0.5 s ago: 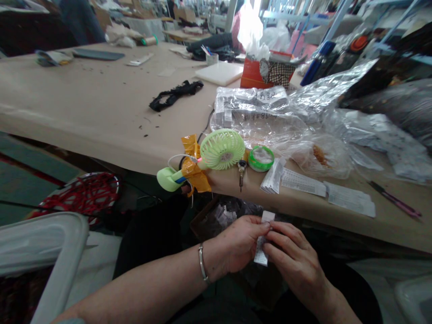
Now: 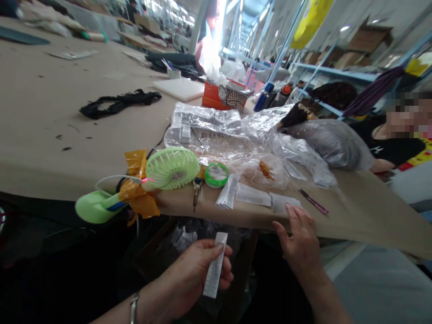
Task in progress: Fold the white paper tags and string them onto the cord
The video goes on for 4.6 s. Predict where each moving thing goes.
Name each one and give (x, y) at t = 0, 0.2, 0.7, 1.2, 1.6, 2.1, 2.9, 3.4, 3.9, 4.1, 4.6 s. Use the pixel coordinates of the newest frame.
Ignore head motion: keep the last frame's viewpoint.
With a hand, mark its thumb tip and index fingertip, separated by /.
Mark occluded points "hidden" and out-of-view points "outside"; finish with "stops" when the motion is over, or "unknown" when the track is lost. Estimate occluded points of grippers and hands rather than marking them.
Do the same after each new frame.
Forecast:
white paper tags: (215, 265) (215, 270) (214, 275) (209, 270) (208, 269) (207, 268) (210, 290) (203, 279) (200, 278) (199, 274) (189, 236)
left hand: (228, 244)/(228, 252) (229, 248)/(230, 256) (228, 250)/(231, 260) (220, 259)/(223, 255) (222, 254)/(222, 253) (222, 247)/(220, 252) (229, 272)/(227, 287) (219, 264)/(219, 276) (217, 258)/(216, 272) (214, 255)/(214, 268) (193, 242)/(194, 252)
right hand: (273, 225)/(281, 207) (278, 224)/(278, 211) (289, 226)/(286, 220) (215, 273)/(205, 279) (217, 277)/(207, 279) (215, 278)/(204, 277) (225, 280)/(217, 266) (220, 265)/(215, 246) (215, 258)/(213, 241) (212, 248)/(213, 248) (192, 233)/(196, 237)

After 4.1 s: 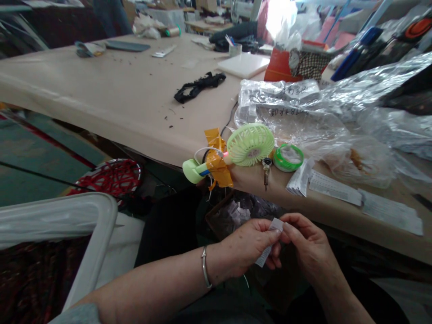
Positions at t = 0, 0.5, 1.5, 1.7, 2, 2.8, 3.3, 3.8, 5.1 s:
white paper tags: (269, 242) (260, 207) (261, 193) (262, 197) (260, 204) hidden hidden hidden hidden
white paper tags: hidden hidden hidden hidden hidden (305, 187) (291, 220) (286, 229) (294, 243)
left hand: (289, 231)/(286, 243) (264, 213)/(265, 223) (259, 191)/(258, 203) (259, 195)/(261, 206) (256, 200)/(259, 208) (287, 218)/(288, 225) (306, 213)/(301, 219) (302, 223)/(293, 226) (309, 232)/(306, 239)
right hand: (282, 225)/(280, 225) (264, 206)/(265, 210) (265, 193)/(264, 194) (264, 196)/(263, 199) (279, 213)/(276, 208) (311, 209)/(308, 206) (320, 211)/(322, 193) (329, 202)/(322, 198) (363, 223)/(374, 207)

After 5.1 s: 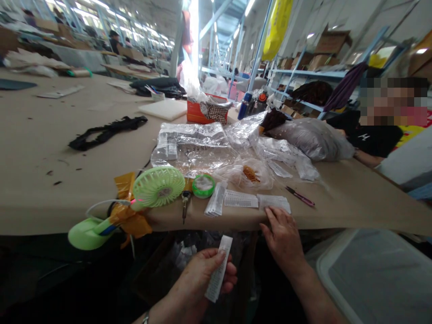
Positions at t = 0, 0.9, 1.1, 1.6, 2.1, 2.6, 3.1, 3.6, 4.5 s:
white paper tags: (219, 268) (213, 270) (212, 272) (213, 275) (213, 277) (207, 317) outside stops
left hand: (229, 250)/(229, 258) (224, 255)/(221, 257) (223, 256)/(221, 260) (221, 253)/(220, 261) (219, 252)/(226, 263) (218, 291)/(221, 302) outside outside outside
right hand: (264, 223)/(266, 208) (220, 279)/(210, 283) (221, 282)/(211, 286) (220, 290)/(210, 293) (230, 272)/(229, 263) (214, 282)/(217, 286) outside/(199, 323) (215, 309)/(197, 300) (218, 319)/(210, 288)

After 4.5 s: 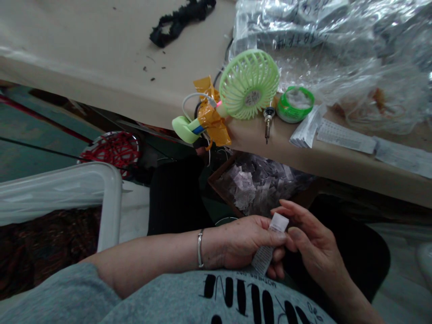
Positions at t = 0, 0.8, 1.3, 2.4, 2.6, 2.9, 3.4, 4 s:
white paper tags: (269, 245) (271, 235) (266, 232) (255, 201) (255, 175) (257, 161) (259, 148) (263, 143)
left hand: (293, 240)/(291, 249) (296, 229)/(296, 240) (289, 227)/(283, 236) (274, 197)/(269, 207) (266, 181)/(263, 193) (255, 156)/(258, 167) (257, 144)/(254, 159) (258, 142)/(254, 153)
right hand: (287, 227)/(282, 204) (281, 223)/(270, 209) (281, 220)/(273, 204) (262, 185)/(264, 192) (260, 171)/(261, 180) (260, 157)/(260, 166) (260, 146)/(261, 150) (263, 144)/(263, 147)

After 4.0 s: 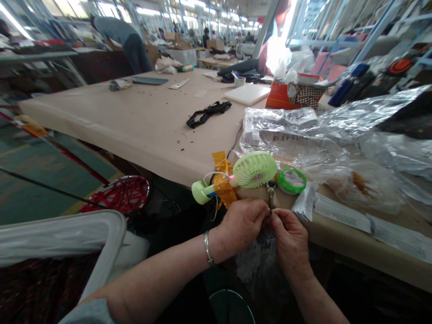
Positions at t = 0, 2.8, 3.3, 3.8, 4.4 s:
right hand: (270, 215)/(270, 216) (299, 302)/(294, 295) (347, 262)/(343, 257) (307, 228)/(306, 208) (334, 242)/(327, 236)

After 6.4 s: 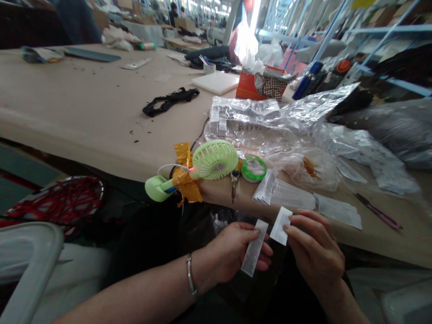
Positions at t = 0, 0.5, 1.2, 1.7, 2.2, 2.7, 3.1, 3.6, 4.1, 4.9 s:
white paper tags: (254, 248) (256, 248) (255, 257) (248, 249) (242, 248) (242, 255) (240, 259) (238, 257) (231, 258) (224, 255)
left hand: (265, 232)/(270, 238) (269, 233)/(269, 239) (265, 238)/(266, 246) (260, 239)/(258, 239) (252, 231)/(249, 240) (256, 239)/(257, 252) (257, 243)/(256, 255) (252, 239)/(251, 253) (246, 238)/(245, 251) (239, 243)/(241, 247)
right hand: (287, 230)/(281, 230) (262, 257)/(255, 255) (335, 229)/(329, 224) (254, 260)/(244, 261) (251, 262)/(239, 263) (257, 239)/(252, 220) (254, 241)/(249, 222) (249, 234)/(251, 238) (242, 232)/(243, 236) (238, 239)/(234, 220)

